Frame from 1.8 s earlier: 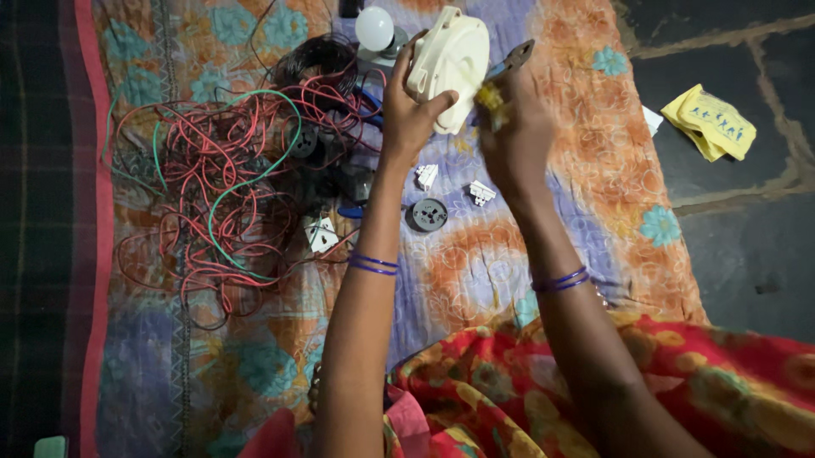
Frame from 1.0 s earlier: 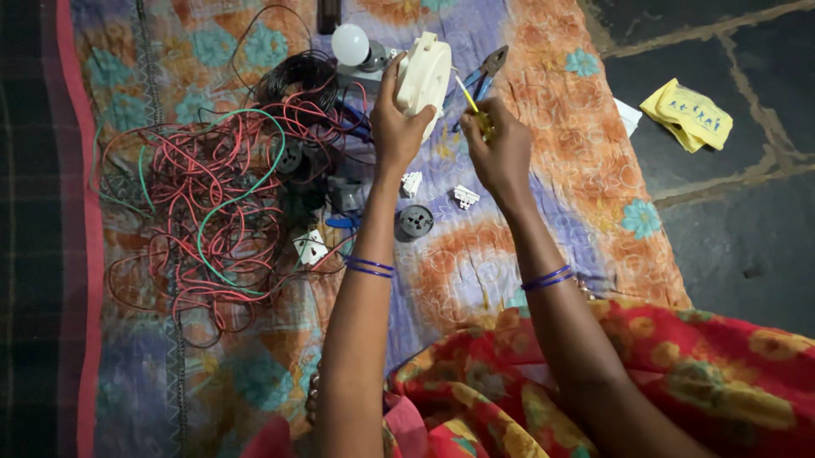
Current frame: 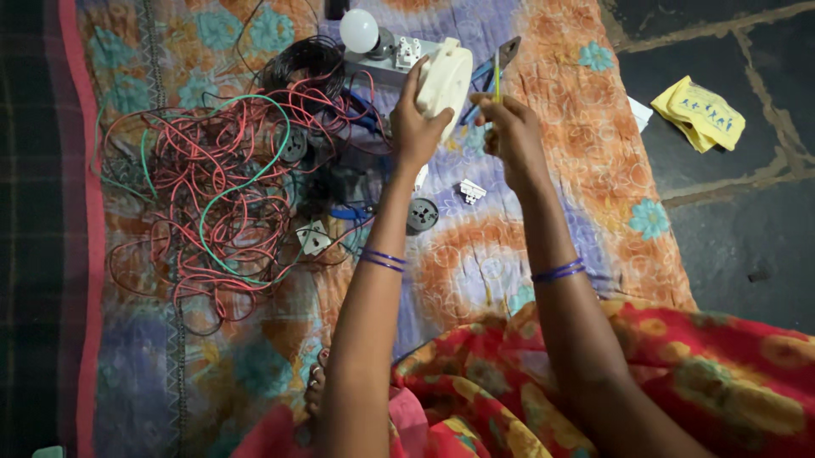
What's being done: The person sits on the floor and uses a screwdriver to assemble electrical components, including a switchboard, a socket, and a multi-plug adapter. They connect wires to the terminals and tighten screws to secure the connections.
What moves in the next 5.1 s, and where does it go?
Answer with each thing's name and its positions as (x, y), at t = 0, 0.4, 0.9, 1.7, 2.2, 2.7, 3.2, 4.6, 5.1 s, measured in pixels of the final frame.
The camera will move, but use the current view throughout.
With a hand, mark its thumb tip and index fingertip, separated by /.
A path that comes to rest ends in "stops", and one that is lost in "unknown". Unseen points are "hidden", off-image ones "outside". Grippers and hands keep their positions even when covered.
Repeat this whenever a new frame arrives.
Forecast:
white and blue extension cord reel: (444, 83) (458, 99) (520, 155) (521, 151) (535, 160) (528, 164) (521, 179) (483, 85) (496, 167)
yellow screwdriver: (497, 89) (514, 93) (595, 137) (587, 138) (566, 139) (573, 108) (505, 96) hidden (615, 123)
left hand: (451, 110)/(423, 58) (452, 112)/(437, 90) (511, 163)/(503, 156) (504, 181)/(486, 118) (522, 198)/(510, 132) (525, 191)/(495, 142) (525, 183)/(485, 167) (473, 118)/(468, 73) (505, 195)/(517, 175)
right hand: (483, 105)/(477, 104) (524, 103)/(522, 91) (599, 148)/(599, 142) (576, 133)/(586, 134) (561, 152)/(567, 142) (566, 123)/(572, 127) (510, 104)/(517, 99) outside (596, 123)/(593, 127)

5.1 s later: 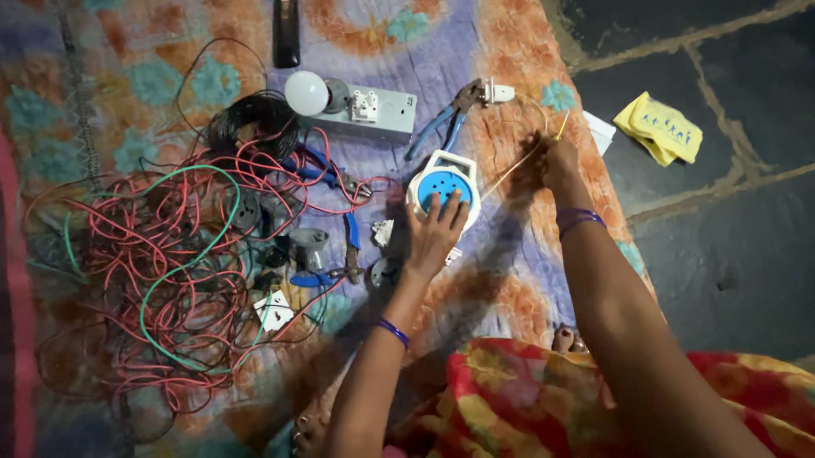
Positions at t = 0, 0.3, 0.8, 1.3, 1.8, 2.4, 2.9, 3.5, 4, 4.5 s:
yellow screwdriver: (562, 129) (552, 159) (490, 181) (508, 166) (513, 163) (473, 191) (463, 203) (456, 201) (460, 205) (447, 199)
left hand: (455, 222)/(465, 200) (427, 233)/(449, 198) (462, 232)/(447, 174) (463, 228)/(436, 172) (460, 230)/(434, 162) (447, 226)/(415, 165) (445, 226)/(413, 164) (442, 218)/(412, 164) (445, 220)/(411, 163) (428, 213)/(411, 161)
right hand: (543, 130)/(540, 133) (535, 161)/(535, 170) (478, 189)/(479, 198) (494, 178)/(495, 182) (496, 170)/(494, 178) (482, 190)/(475, 191) (471, 203)/(476, 200) (456, 201)/(463, 198) (466, 205)/(474, 201) (447, 199)/(456, 193)

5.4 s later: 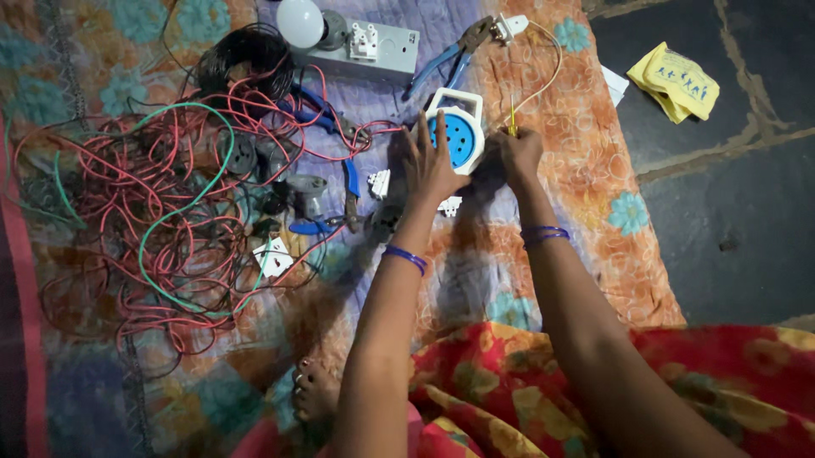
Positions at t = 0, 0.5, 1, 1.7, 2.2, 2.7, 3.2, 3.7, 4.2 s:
yellow screwdriver: (512, 122) (527, 111) (554, 93) (512, 133) (486, 164) (492, 166) (481, 172) (485, 157) (479, 168)
left hand: (471, 181)/(438, 109) (467, 187)/(445, 117) (468, 186)/(445, 121) (456, 192)/(420, 118) (454, 184)/(420, 130) (457, 187)/(424, 140) (458, 183)/(424, 138) (455, 189)/(425, 139) (462, 179)/(427, 134)
right hand: (497, 135)/(499, 137) (508, 125)/(505, 127) (536, 106)/(530, 111) (512, 142)/(514, 141) (484, 167)/(490, 159) (485, 167)/(490, 160) (480, 177)/(485, 168) (478, 157)/(486, 151) (478, 173)/(483, 164)

